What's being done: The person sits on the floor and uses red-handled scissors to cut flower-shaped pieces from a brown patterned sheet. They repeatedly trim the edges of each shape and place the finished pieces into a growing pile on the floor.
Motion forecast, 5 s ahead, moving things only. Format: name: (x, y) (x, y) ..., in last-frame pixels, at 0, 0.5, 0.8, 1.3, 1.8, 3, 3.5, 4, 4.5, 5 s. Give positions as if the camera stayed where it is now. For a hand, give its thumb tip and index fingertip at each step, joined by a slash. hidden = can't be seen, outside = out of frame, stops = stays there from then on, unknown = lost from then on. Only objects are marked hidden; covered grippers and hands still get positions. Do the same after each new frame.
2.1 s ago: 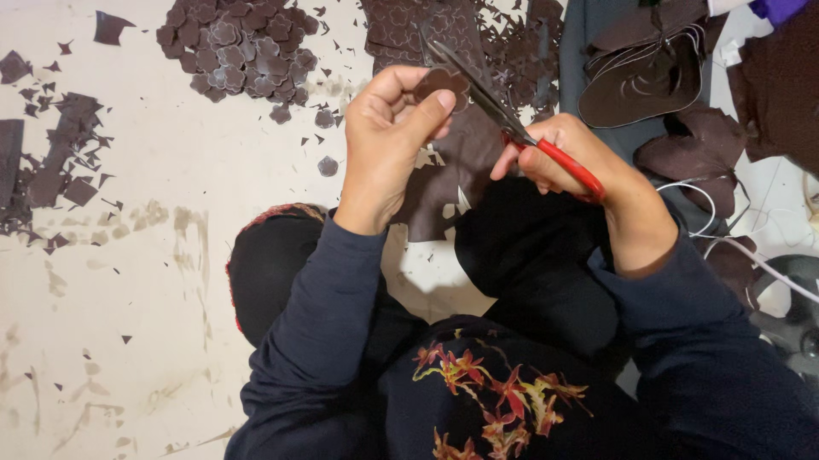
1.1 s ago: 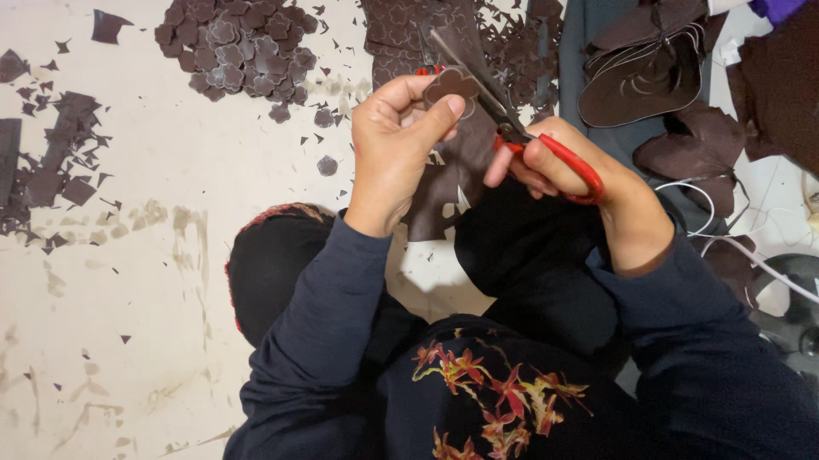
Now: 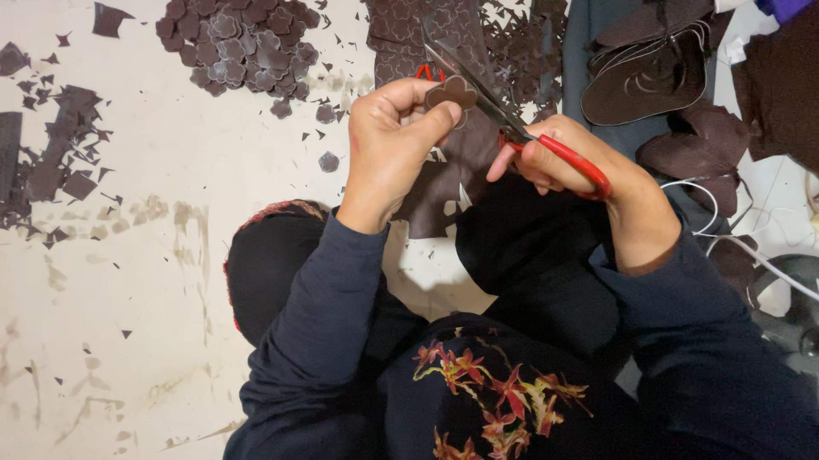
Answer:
large red-handled scissors: (520, 132) (527, 97) (531, 123) (536, 119) (536, 123) (632, 49) (618, 50) (528, 96) (600, 69) (570, 75)
brown flower cutout: (450, 98) (411, 75) hidden hidden hidden hidden hidden hidden hidden hidden
brown flower-patterned sheet: (463, 160) (463, 160) (463, 160) (463, 160) (468, 162) (525, 64) (506, 74) (382, 28) (513, 48) (410, 56)
left hand: (454, 109)/(457, 97) (412, 77)/(421, 64) (410, 178)/(397, 172) (306, 69)/(266, 62) (399, 189)/(398, 172) (472, 127)/(439, 145) (409, 92)/(450, 95) (394, 64)/(383, 30) (480, 143)/(472, 74) (446, 93)/(417, 141)
right hand: (532, 149)/(499, 176) (524, 95)/(496, 138) (518, 132)/(509, 166) (524, 132)/(521, 162) (524, 135)/(512, 156) (567, 61)/(562, 30) (555, 79)/(542, 48) (495, 115)/(481, 124) (544, 72)/(547, 74) (534, 99)/(520, 88)

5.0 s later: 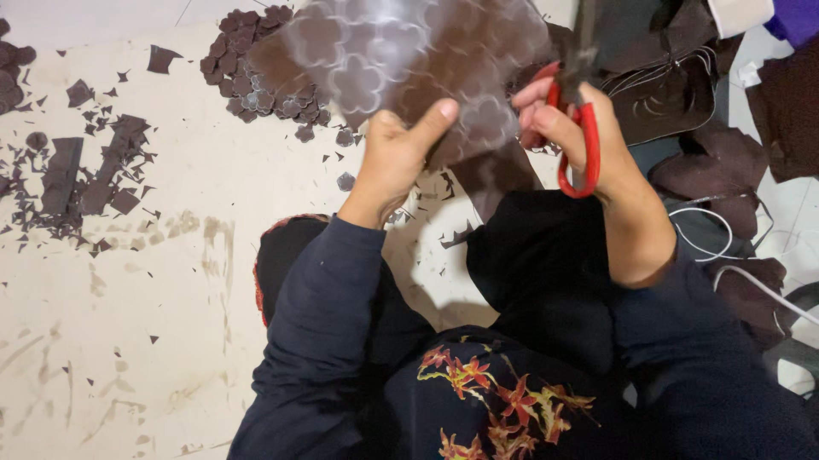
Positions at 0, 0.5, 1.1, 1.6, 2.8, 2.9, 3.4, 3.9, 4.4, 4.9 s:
large red-handled scissors: (572, 87) (501, 142) (488, 147) (489, 149) (493, 152) (493, 151) (492, 147) (504, 140) (517, 145) (505, 154)
brown flower-patterned sheet: (409, 64) (297, 62) (313, 69) (323, 75) (325, 83) (325, 82) (334, 80) (336, 75) (351, 71) (377, 71)
left hand: (451, 105)/(424, 151) (385, 84)/(383, 100) (419, 86)/(406, 133) (423, 95)/(409, 145) (433, 100)/(424, 140) (435, 97)/(421, 150) (438, 100)/(429, 148) (442, 102)/(440, 100) (444, 126)/(436, 123) (460, 134)/(441, 145)
right hand: (537, 110)/(525, 101) (484, 166)/(484, 154) (480, 179)/(479, 179) (487, 176)/(484, 185) (502, 178)/(504, 191) (503, 175)/(504, 191) (503, 175)/(507, 185) (513, 167)/(522, 178) (541, 170)/(536, 190) (526, 176)/(510, 186)

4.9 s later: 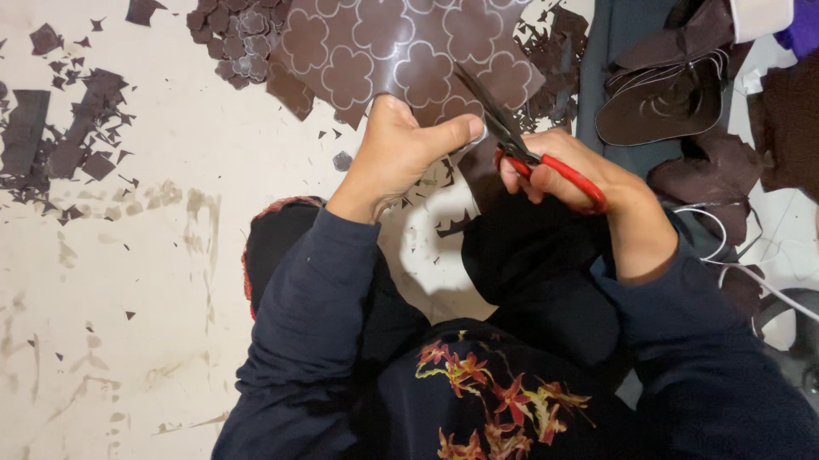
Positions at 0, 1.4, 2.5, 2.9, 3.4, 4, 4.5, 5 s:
large red-handled scissors: (520, 149) (516, 137) (518, 139) (524, 135) (546, 140) (543, 148) (545, 152) (541, 161)
brown flower-patterned sheet: (403, 51) (474, 32) (506, 35) (505, 37) (526, 47) (529, 61) (530, 66) (529, 76)
left hand: (476, 125)/(454, 135) (458, 88)/(431, 7) (466, 101)/(446, 18) (465, 101)/(445, 18) (469, 121)/(471, 37) (466, 135)/(485, 43) (463, 143)/(482, 50) (455, 151)/(485, 66)
right hand: (544, 176)/(519, 182) (529, 164)/(509, 174) (528, 172)/(512, 172) (539, 172)/(533, 172) (570, 179)/(565, 169) (564, 193)/(558, 185) (560, 185)/(548, 181) (561, 186)/(545, 199)

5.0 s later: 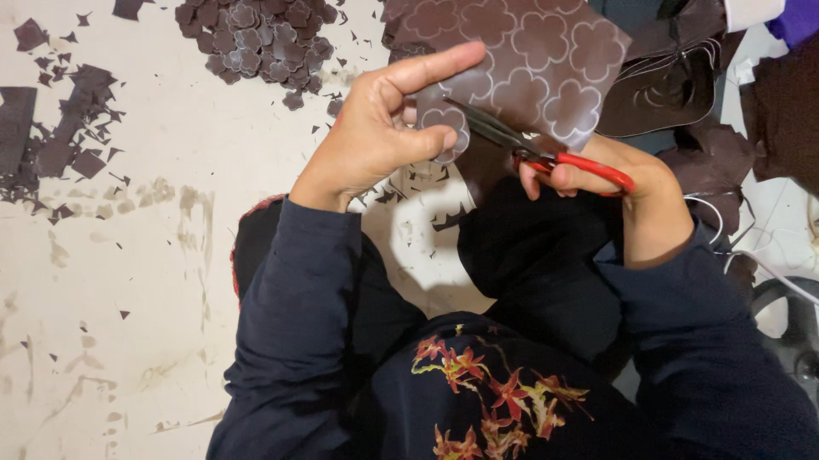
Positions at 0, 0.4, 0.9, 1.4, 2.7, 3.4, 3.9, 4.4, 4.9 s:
large red-handled scissors: (532, 152) (533, 156) (536, 160) (504, 132) (501, 146) (499, 149) (500, 147) (503, 143) (502, 131)
brown flower-patterned sheet: (518, 66) (523, 71) (532, 72) (475, 42) (500, 54) (526, 58) (539, 66) (564, 72) (541, 70)
brown flower cutout: hidden hidden hidden (432, 83) (439, 104) (451, 122) (457, 128) (461, 129) (458, 110)
left hand: (446, 143)/(475, 57) (446, 152)/(480, 66) (442, 164)/(487, 81) (451, 68)/(431, 13) (461, 113)/outside (475, 134)/outside (480, 143)/(439, 1) (478, 147)/(443, 10) (482, 121)/(476, 58)
right hand: (552, 177)/(537, 190) (543, 167)/(525, 179) (559, 188)/(533, 179) (511, 156)/(502, 175) (540, 161)/(512, 203) (547, 158)/(490, 206) (551, 153)/(503, 211) (565, 143)/(487, 201) (542, 137)/(469, 182)

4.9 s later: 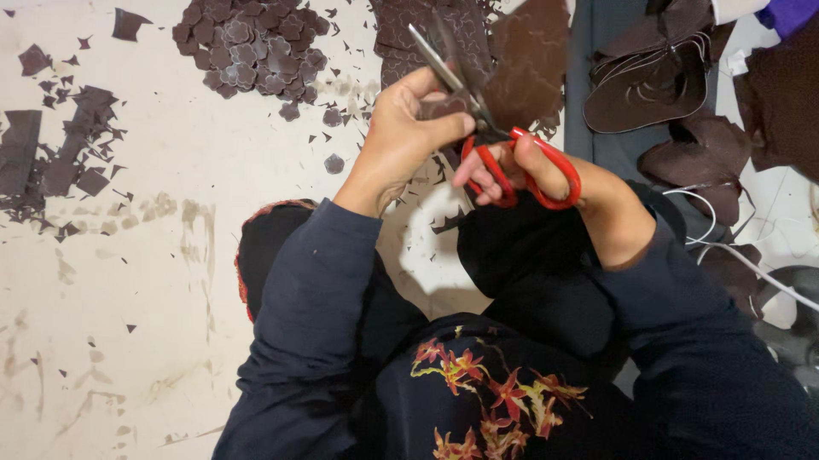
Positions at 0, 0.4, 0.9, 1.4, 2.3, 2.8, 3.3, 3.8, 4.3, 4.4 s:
brown flower-patterned sheet: (525, 70) (559, 53) (463, 63) (440, 46) (401, 33) (431, 51) (445, 73) (450, 88) (450, 103) (449, 102)
brown flower cutout: (445, 112) (439, 80) (434, 98) (433, 104) (418, 98) (413, 88) (423, 88) stops
left hand: (469, 122)/(461, 61) (454, 82)/(456, 78) (454, 90)/(444, 88) (444, 87)/(441, 90) (425, 81)/(425, 84) (414, 69)/(417, 73) (420, 70)/(422, 75) (424, 72)/(423, 80) (426, 73)/(428, 74) (425, 72)/(430, 75)
right hand: (527, 136)/(461, 183) (520, 119)/(453, 159) (486, 141)/(471, 158) (480, 155)/(491, 176) (469, 172)/(490, 165) (481, 168)/(470, 160) (502, 156)/(465, 163) (510, 154)/(470, 167) (520, 157)/(477, 174) (519, 157)/(479, 171)

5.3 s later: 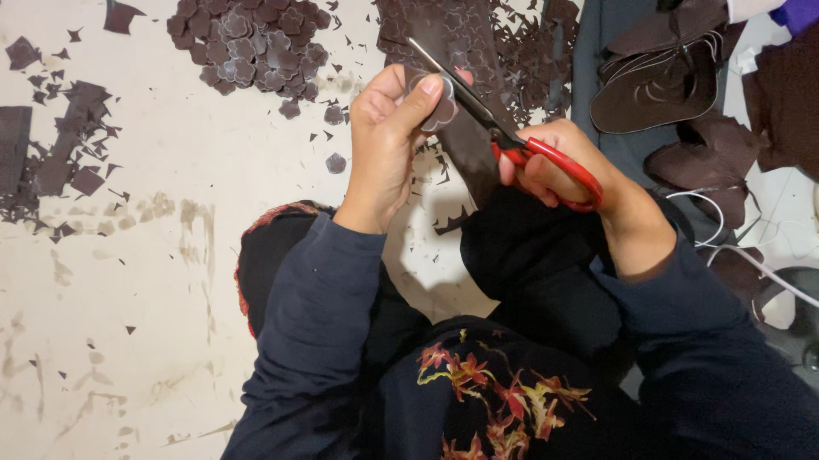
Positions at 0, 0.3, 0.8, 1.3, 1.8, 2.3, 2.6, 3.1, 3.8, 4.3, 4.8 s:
large red-handled scissors: (509, 141) (544, 83) (559, 76) (549, 79) (493, 119) (485, 123) (489, 127) (497, 128) (504, 133) (518, 130) (524, 135)
brown flower-patterned sheet: (471, 134) (452, 160) stops
brown flower cutout: (431, 100) (439, 91) (490, 107) (478, 112) (430, 76) (431, 77) (431, 76) (438, 87) (441, 102) (440, 98) (440, 106)
left hand: (432, 79)/(439, 87) (440, 75)/(441, 72) (483, 115)/(475, 100) (484, 119)/(481, 98) (442, 77)/(438, 65) (447, 77)/(437, 66) (447, 78)/(437, 63) (453, 85)/(451, 90) (456, 98)/(456, 99) (448, 84)/(447, 93) (452, 99)/(443, 110)
right hand: (532, 164)/(508, 179) (524, 123)/(496, 113) (506, 123)/(514, 101) (500, 126)/(508, 111) (501, 153)/(472, 141) (496, 164)/(469, 152) (512, 157)/(487, 164) (527, 164)/(479, 157) (548, 168)/(506, 170) (550, 160)/(526, 165) (563, 172)/(542, 169)

